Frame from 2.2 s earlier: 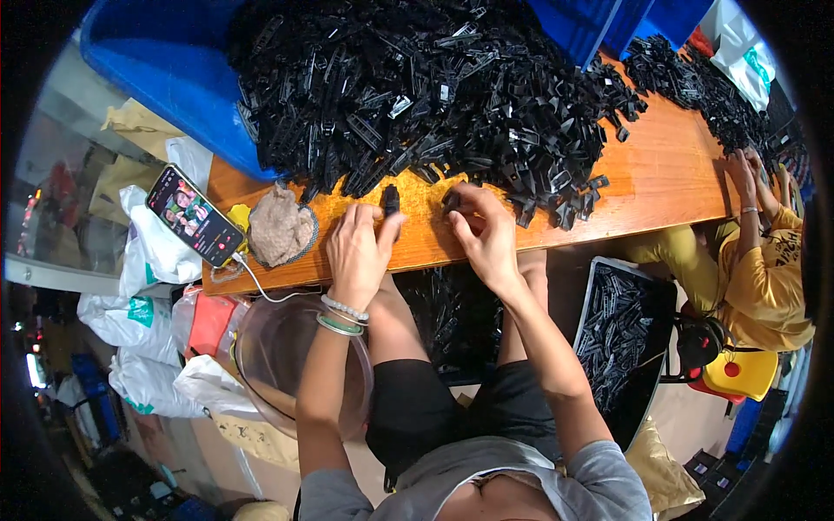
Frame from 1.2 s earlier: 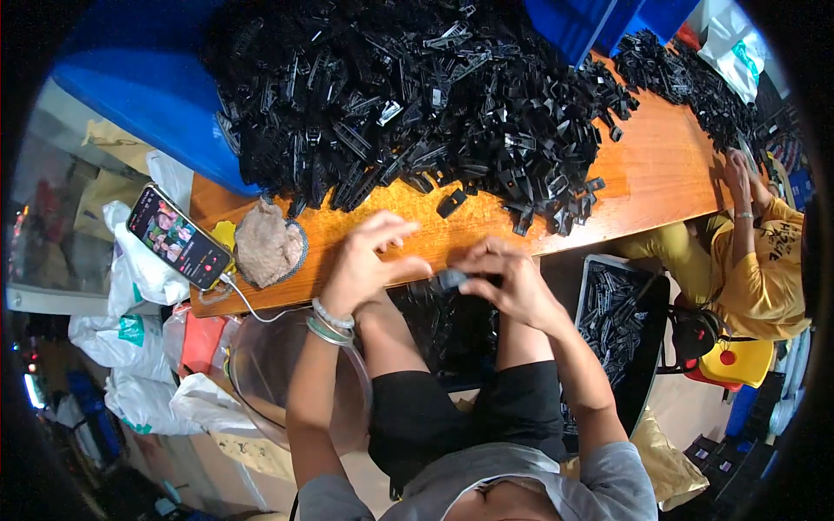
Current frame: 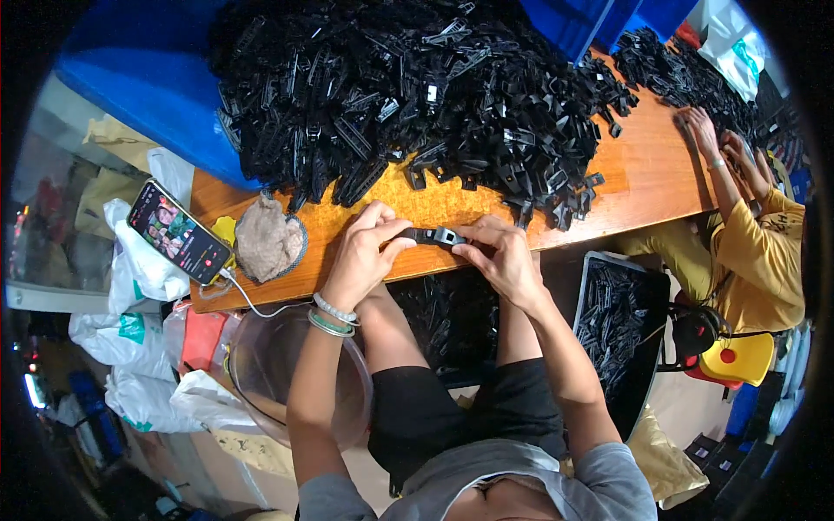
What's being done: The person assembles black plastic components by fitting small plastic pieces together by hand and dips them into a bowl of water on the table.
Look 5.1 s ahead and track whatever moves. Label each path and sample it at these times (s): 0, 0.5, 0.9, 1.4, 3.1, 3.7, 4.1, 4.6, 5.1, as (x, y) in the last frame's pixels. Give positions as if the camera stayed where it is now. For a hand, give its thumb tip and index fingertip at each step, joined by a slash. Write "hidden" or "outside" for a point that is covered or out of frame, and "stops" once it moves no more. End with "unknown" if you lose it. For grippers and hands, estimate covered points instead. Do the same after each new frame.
beige cloth rag: (268, 240) (268, 240) (268, 240) (268, 240) (268, 240) (268, 240) (268, 240) (268, 240) (277, 224)
long black plastic clip: hidden hidden (380, 201) (302, 368) hidden hidden hidden hidden hidden
long black plastic clip: hidden hidden hidden hidden (420, 162) (325, 380) (412, 241) (414, 246) hidden
small black plastic cap: hidden hidden hidden hidden (438, 193) (465, 232) (437, 237) (430, 242) hidden
left hand: (410, 241)/(404, 225) (371, 196)/(356, 179) (371, 216)/(361, 208) (313, 373)/(303, 362) (415, 171)/(413, 155) (320, 384)/(320, 379) (397, 252)/(395, 235) (410, 255)/(406, 238) (282, 229)/(262, 225)
right hand: (458, 250)/(455, 230) (466, 280)/(461, 266) (416, 176)/(425, 174) (443, 202)/(448, 186) (437, 201)/(440, 173) (466, 239)/(469, 217) (449, 246)/(445, 223) (440, 249)/(431, 226) (456, 284)/(451, 262)

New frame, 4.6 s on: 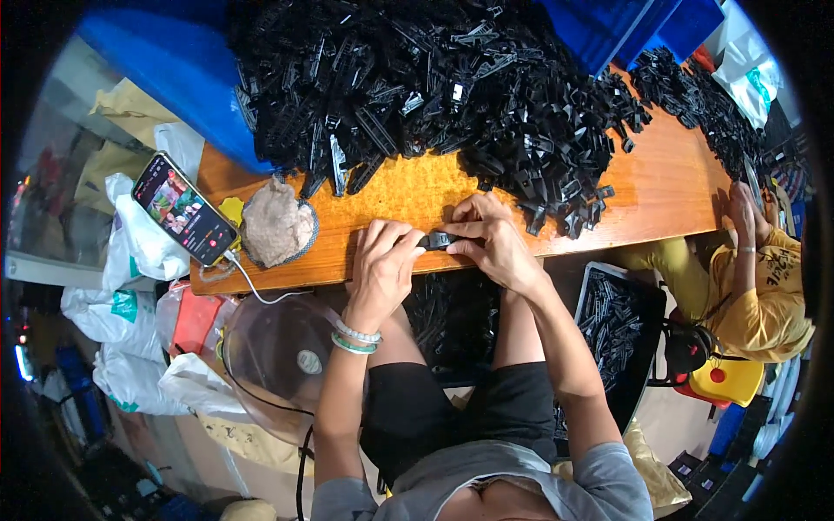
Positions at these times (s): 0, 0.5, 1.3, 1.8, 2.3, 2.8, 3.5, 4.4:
beige cloth rag: (278, 223) (290, 209) (407, 169) stops
long black plastic clip: hidden hidden hidden (424, 117) (395, 158) (427, 156) (304, 350) (422, 246)
small black plastic cap: hidden hidden hidden hidden (488, 168) (498, 207) (487, 211) (440, 244)
left hand: (421, 251)/(419, 234) (295, 214)/(276, 208) (401, 189)/(395, 172) (422, 124)/(419, 107) (397, 159)/(396, 148) (413, 176)/(422, 155) (296, 363)/(293, 357) (427, 256)/(422, 237)
right hand: (451, 248)/(444, 225) (465, 284)/(461, 261) (477, 185)/(474, 163) (487, 169)/(488, 156) (489, 173)/(494, 162) (496, 217)/(503, 194) (490, 225)/(492, 206) (455, 254)/(450, 233)

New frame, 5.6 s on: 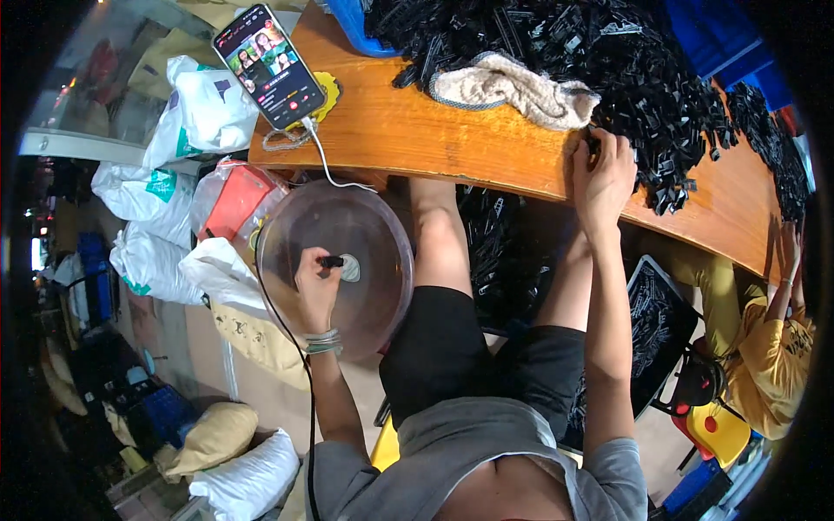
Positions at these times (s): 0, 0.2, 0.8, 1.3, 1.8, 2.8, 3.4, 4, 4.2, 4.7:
long black plastic clip: (331, 262) (334, 266) (329, 258) (324, 266) (512, 160) hidden hidden hidden hidden hidden
small black plastic cap: (592, 145) (592, 147) (596, 149) (583, 142) (551, 156) hidden hidden hidden hidden hidden
long black plastic clip: hidden hidden hidden hidden hidden (412, 70) (340, 225) (343, 264) (352, 253) (395, 199)
small black plastic cap: hidden hidden hidden hidden hidden hidden hidden (637, 192) (633, 190) (620, 191)
left hand: (334, 266)/(326, 251) (331, 268)/(324, 258) (316, 265)/(315, 263) (327, 265)/(320, 254) (509, 169)/(508, 149) (435, 69)/(418, 63) (329, 222)/(345, 208) (333, 277)/(329, 273) (331, 281)/(325, 280) (400, 207)/(387, 200)
right hand: (583, 143)/(594, 131) (585, 144)/(597, 131) (585, 144)/(598, 133) (576, 140)/(586, 140) (555, 164)/(559, 145) (575, 217)/(588, 203) (616, 180)/(626, 190) (628, 182)/(639, 181) (623, 184)/(634, 182) (613, 195)/(624, 174)

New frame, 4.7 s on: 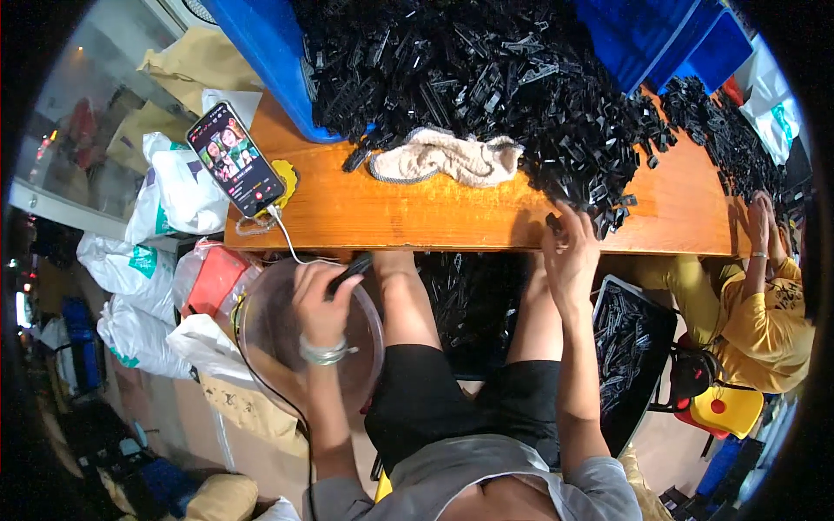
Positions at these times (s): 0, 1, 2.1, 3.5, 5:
long black plastic clip: (349, 272) (444, 222) hidden hidden hidden
small black plastic cap: (554, 223) (469, 223) hidden hidden hidden
long black plastic clip: hidden hidden (349, 243) (455, 227) hidden
small black plastic cap: hidden hidden (514, 220) (486, 226) hidden
left hand: (355, 278)/(342, 274) (455, 239)/(446, 216) (328, 249)/(329, 231) (440, 233)/(438, 218) (463, 81)/(453, 83)
right hand: (547, 228)/(555, 206) (476, 244)/(473, 222) (514, 226)/(515, 210) (494, 236)/(492, 217) (537, 219)/(538, 210)

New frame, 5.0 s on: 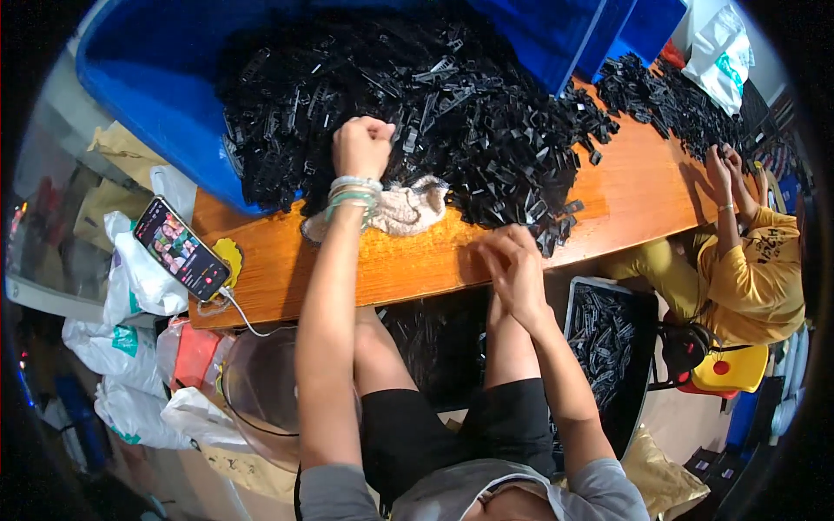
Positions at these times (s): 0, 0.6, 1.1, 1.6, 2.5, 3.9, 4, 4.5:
long black plastic clip: hidden (296, 401) (359, 249) (394, 271) hidden hidden hidden hidden
small black plastic cap: hidden hidden (467, 226) (444, 254) hidden hidden hidden hidden
long black plastic clip: hidden hidden hidden hidden hidden (300, 360) (303, 353) (389, 277)
small black plastic cap: hidden hidden hidden (465, 226) (465, 226) (468, 215) (469, 213) (409, 271)
left hand: (394, 127)/(385, 130) (286, 404)/(282, 403) (365, 267)/(354, 268) (386, 281)/(380, 256) (396, 234)/(388, 215) (298, 378)/(295, 372) (302, 366)/(298, 358) (376, 281)/(374, 269)
right hand: (485, 251)/(485, 243) (466, 202)/(477, 192) (460, 229)/(466, 219) (444, 259)/(444, 239) (433, 303)/(433, 283) (471, 219)/(471, 210) (472, 220)/(472, 208) (416, 279)/(412, 258)

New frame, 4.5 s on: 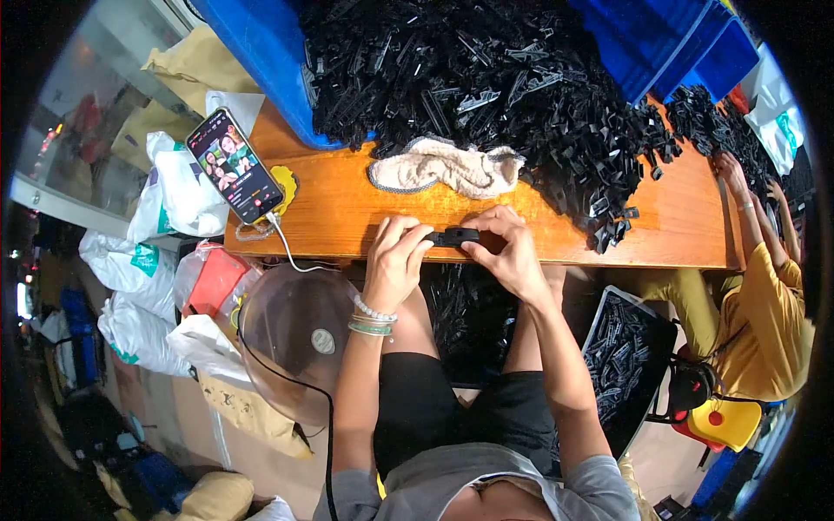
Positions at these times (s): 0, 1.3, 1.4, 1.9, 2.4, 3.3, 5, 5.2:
long black plastic clip: hidden hidden hidden hidden hidden hidden (308, 328) (295, 341)
left hand: (426, 240)/(427, 227) (385, 326)/(368, 335) (380, 313)/(365, 323) (419, 149)/(423, 143) (483, 140)/(484, 128) (348, 115)/(341, 90) (301, 329)/(299, 317) (299, 340)/(298, 328)
right hand: (467, 246)/(468, 224) (525, 244)/(527, 226) (527, 244)/(528, 226) (532, 227)/(527, 215) (514, 151)/(520, 118) (508, 166)/(514, 132) (516, 156)/(520, 123) (513, 156)/(518, 123)

